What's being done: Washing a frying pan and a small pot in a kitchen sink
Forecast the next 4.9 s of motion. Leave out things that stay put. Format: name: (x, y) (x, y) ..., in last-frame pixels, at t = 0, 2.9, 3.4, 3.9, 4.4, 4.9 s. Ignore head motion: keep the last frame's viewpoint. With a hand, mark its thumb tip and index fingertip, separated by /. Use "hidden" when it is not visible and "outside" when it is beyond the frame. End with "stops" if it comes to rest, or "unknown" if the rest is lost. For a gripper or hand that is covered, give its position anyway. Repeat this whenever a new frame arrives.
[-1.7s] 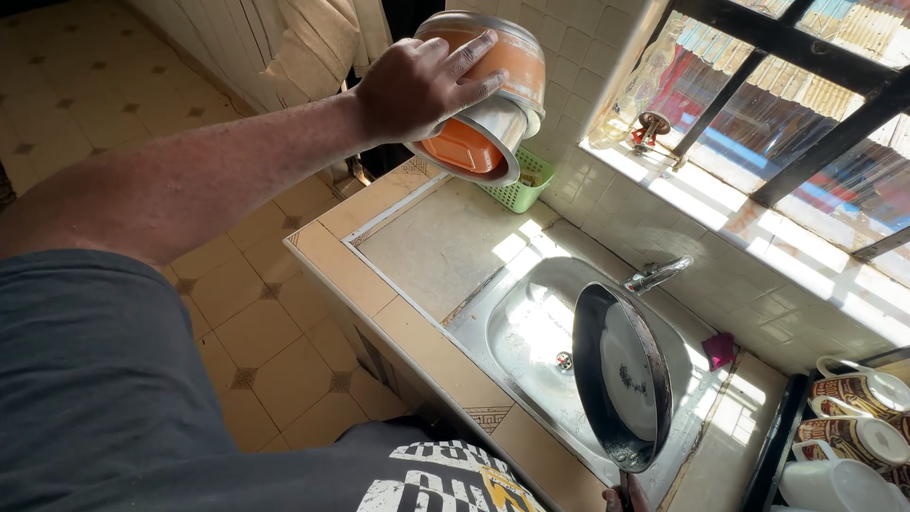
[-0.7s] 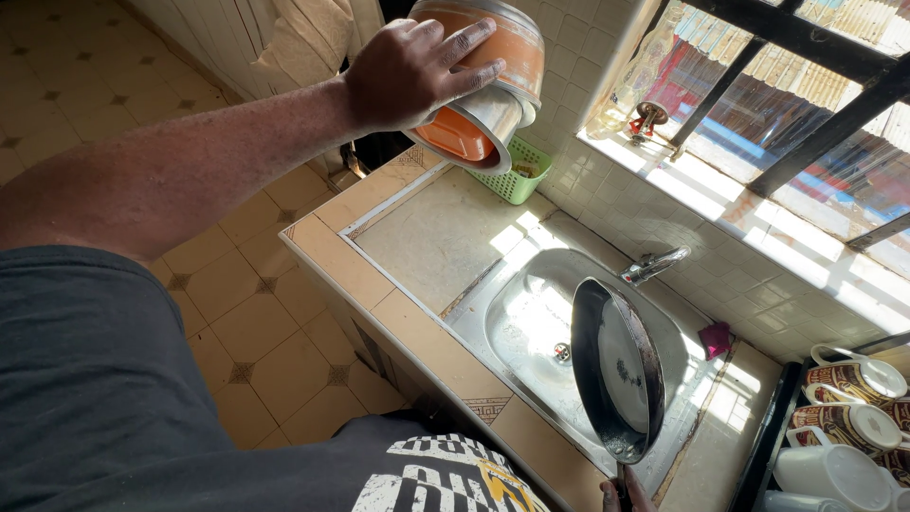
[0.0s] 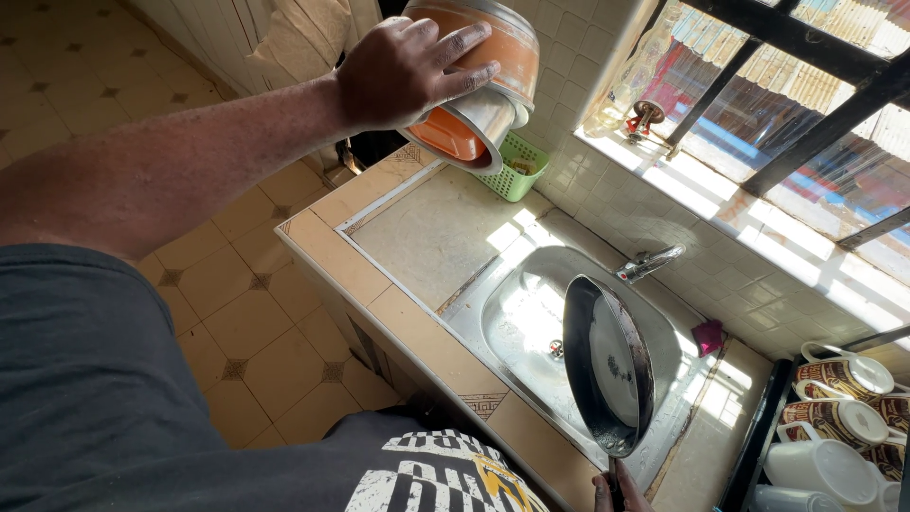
black frying pan: (609, 366) hidden hidden (568, 325) (569, 321) (590, 342)
small metal pot with loop handles: (471, 78) (304, 227) (312, 224) stops
orange plastic container: (446, 135) (325, 230) (334, 227) (304, 206) (336, 160) (403, 179)
left hand: (452, 58)/(487, 65) (287, 198)/(267, 161) (311, 260)/(340, 180) (285, 227)/(311, 133) (340, 174)/(300, 69) (407, 210)/(389, 105)

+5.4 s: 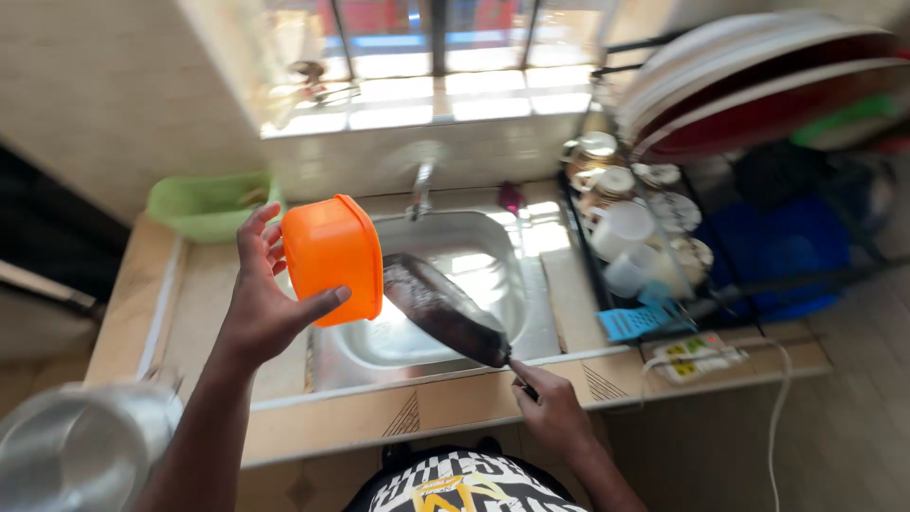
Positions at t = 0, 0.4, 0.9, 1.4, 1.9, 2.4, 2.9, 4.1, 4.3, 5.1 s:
black frying pan: (441, 310) (471, 337) (480, 343) (503, 335) (491, 322) (413, 277) (316, 284) (339, 265) (327, 265) (225, 330)
small metal pot with loop handles: (78, 455) (78, 455) (78, 455) (78, 455) (78, 455) (78, 455) (78, 455) (99, 449) (100, 455) outside
orange plastic container: (333, 260) (495, 243) (721, 235) (722, 226) (712, 225) (712, 225) hidden hidden hidden hidden
left hand: (342, 295)/(279, 208) (533, 285)/(509, 178) (820, 251)/(802, 168) (814, 251)/(803, 165) (710, 267)/(709, 214) (167, 438)/(176, 382) outside outside outside outside
right hand: (514, 387)/(509, 360) (521, 400)/(519, 372) (536, 400)/(527, 369) (544, 398)/(534, 373) (532, 386)/(525, 374) (483, 360)/(480, 339) (400, 362)/(401, 366) (398, 354)/(395, 356) (384, 352)/(384, 358) (340, 386)/(343, 395)

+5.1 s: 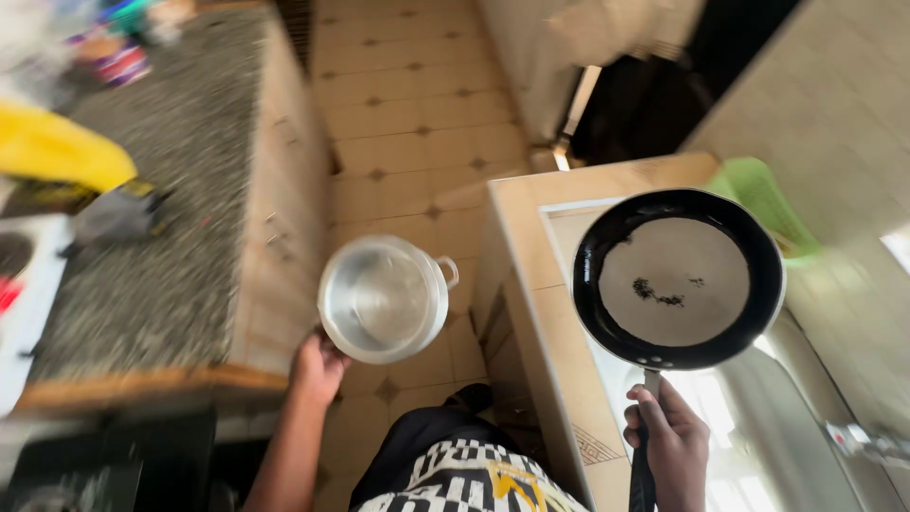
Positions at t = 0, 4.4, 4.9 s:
small metal pot with loop handles: (382, 299) (228, 491) (232, 490)
left hand: (325, 327)/(330, 322) outside outside

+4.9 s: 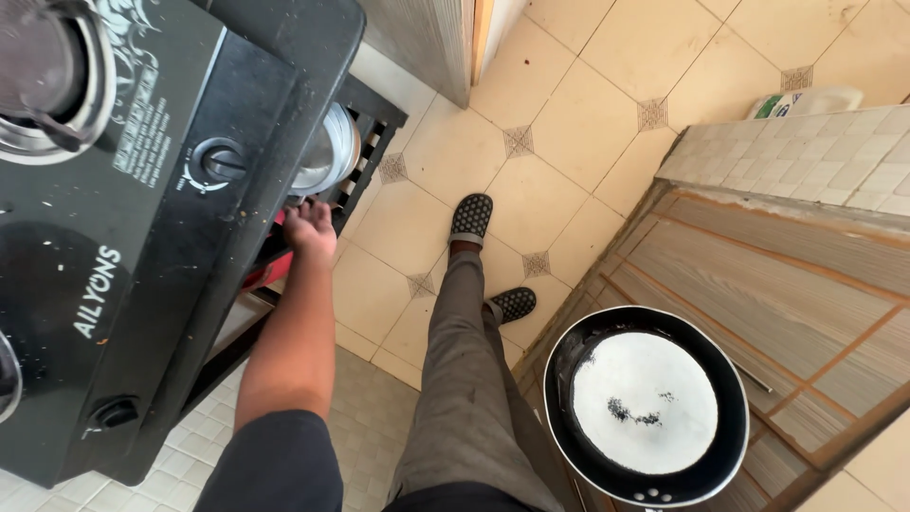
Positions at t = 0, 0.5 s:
left hand: (287, 207)/(297, 205) (505, 389)/(513, 392)

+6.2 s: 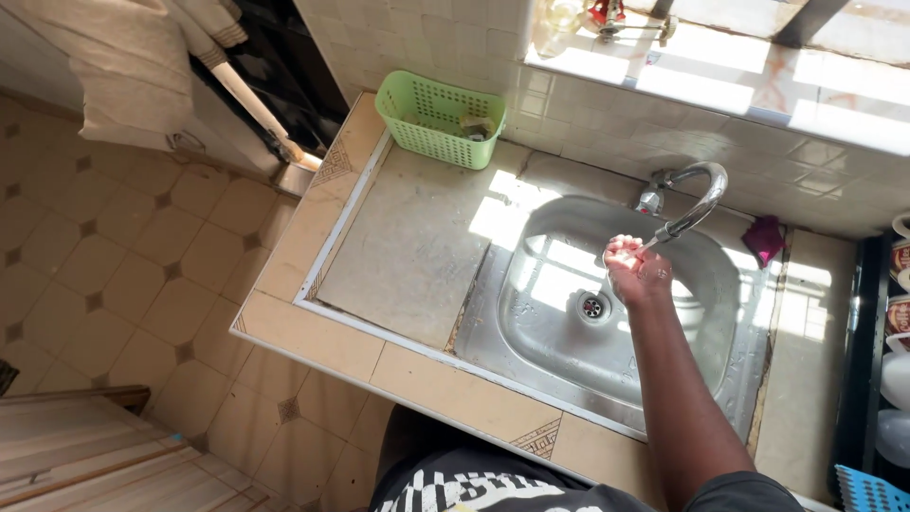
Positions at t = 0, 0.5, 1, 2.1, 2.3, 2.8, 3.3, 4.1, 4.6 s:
right hand: (636, 249)/(640, 244) (628, 265)/(636, 252) (617, 249)/(611, 232) (609, 244)/(614, 230) (619, 262)/(624, 249) (620, 256)/(629, 247) (626, 252)/(632, 244) (649, 241)/(657, 242) (676, 240)/(672, 246)

